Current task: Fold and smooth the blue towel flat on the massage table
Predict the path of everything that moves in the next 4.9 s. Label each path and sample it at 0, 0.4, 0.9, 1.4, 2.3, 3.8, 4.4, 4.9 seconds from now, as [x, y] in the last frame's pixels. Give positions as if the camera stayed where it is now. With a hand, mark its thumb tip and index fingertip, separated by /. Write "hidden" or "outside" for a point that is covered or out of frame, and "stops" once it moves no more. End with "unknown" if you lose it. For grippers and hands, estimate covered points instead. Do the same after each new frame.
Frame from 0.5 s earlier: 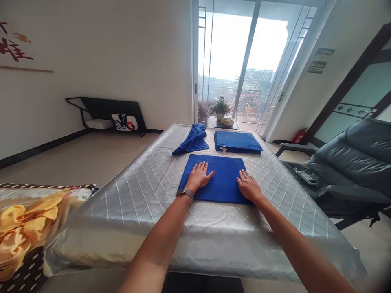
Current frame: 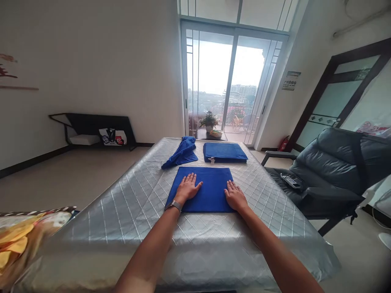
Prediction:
left hand: [202, 182]/[196, 175] [201, 182]/[196, 175] [216, 184]/[214, 177] [217, 194]/[215, 185] [187, 201]/[178, 189] [235, 207]/[235, 196] [186, 206]/[178, 194] [191, 208]/[178, 193]
right hand: [225, 189]/[228, 182] [225, 189]/[227, 182] [226, 190]/[227, 181] [226, 190]/[227, 181] [226, 205]/[228, 194] [229, 209]/[229, 196] stops

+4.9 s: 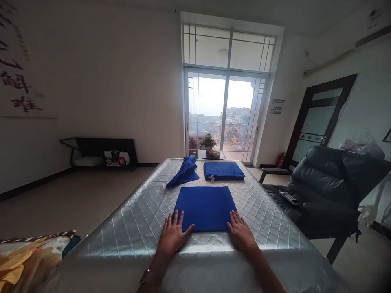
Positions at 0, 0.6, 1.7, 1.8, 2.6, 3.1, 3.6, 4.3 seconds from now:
left hand: [194, 225]/[181, 211] [195, 226]/[181, 212] [219, 211]/[208, 203] [231, 211]/[224, 203] [191, 215]/[181, 205] [192, 215]/[182, 205] [192, 221]/[181, 209] [192, 222]/[181, 210]
right hand: [228, 223]/[231, 213] [227, 219]/[230, 209] [225, 214]/[228, 205] [227, 215]/[228, 205] [226, 214]/[229, 205] [226, 214]/[229, 205] [227, 219]/[230, 209] [224, 208]/[227, 200]

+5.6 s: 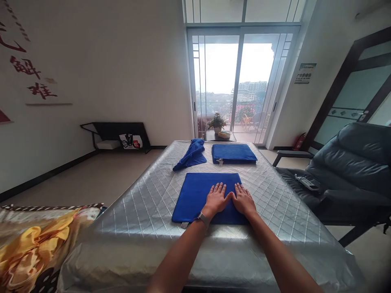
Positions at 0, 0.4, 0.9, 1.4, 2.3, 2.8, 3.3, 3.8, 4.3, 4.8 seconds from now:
left hand: [230, 193]/[225, 186] [197, 190]/[189, 183] stops
right hand: [232, 193]/[235, 185] [232, 192]/[236, 185] [231, 187]/[234, 180] [228, 180]/[232, 174] [229, 180]/[232, 174] [229, 180]/[232, 174] [231, 184]/[231, 176] [230, 180]/[232, 174] stops

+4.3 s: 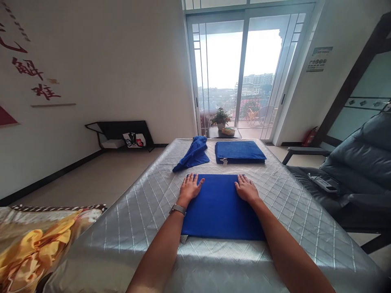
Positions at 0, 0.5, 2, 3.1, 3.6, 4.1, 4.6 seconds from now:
left hand: [203, 180]/[196, 174] [201, 179]/[195, 174] [246, 182]/[241, 175] [202, 180]/[196, 174] [198, 178]/[194, 174] [191, 176]/[191, 173] [188, 174]/[191, 171]
right hand: [236, 182]/[238, 175] [236, 182]/[238, 175] [237, 185]/[237, 175] [236, 182]/[239, 175] [241, 179]/[242, 174] [241, 176]/[237, 171] [243, 169]/[245, 167]

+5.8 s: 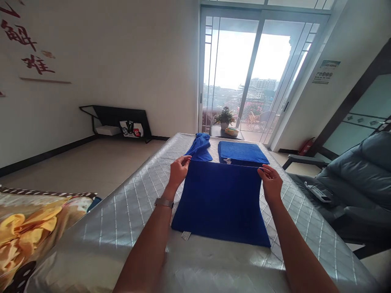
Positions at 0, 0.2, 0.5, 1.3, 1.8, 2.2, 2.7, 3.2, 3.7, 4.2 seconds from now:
blue towel with white tag: [222, 201] [223, 201] [225, 199] [221, 193] [235, 195] [222, 222] [219, 207] stops
left hand: [190, 160]/[192, 157] [189, 157]/[188, 153] [188, 156]/[183, 150] [188, 155]/[183, 153] [157, 148]/[147, 141] [186, 161]/[182, 159] [191, 170]/[193, 170] [191, 168]/[195, 167] [199, 179]/[197, 172] [247, 185]/[242, 178]
right hand: [258, 169]/[263, 166] [264, 168]/[271, 164] [273, 167]/[281, 164] [267, 167]/[274, 165] [325, 174]/[344, 172] [262, 172]/[265, 169] [247, 176]/[245, 175] [245, 179]/[242, 174] [239, 184]/[242, 177] [240, 187]/[240, 178]

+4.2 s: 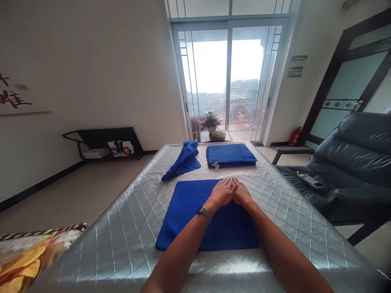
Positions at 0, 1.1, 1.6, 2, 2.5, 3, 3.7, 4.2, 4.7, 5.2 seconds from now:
left hand: [235, 187]/[230, 180] [189, 186]/[181, 181] [187, 185]/[178, 182] [199, 188]/[193, 182] [209, 197]/[205, 188] [189, 189]/[182, 183] [237, 187]/[234, 182] [200, 193]/[193, 185] [189, 196]/[181, 189] [192, 195]/[184, 187]
right hand: [229, 189]/[230, 180] [229, 186]/[231, 178] [229, 185]/[232, 178] [229, 185]/[231, 177] [229, 191]/[232, 183] [228, 191]/[231, 183] [229, 195]/[230, 183] [228, 191]/[231, 183] [230, 191]/[232, 183] [232, 203]/[234, 193]

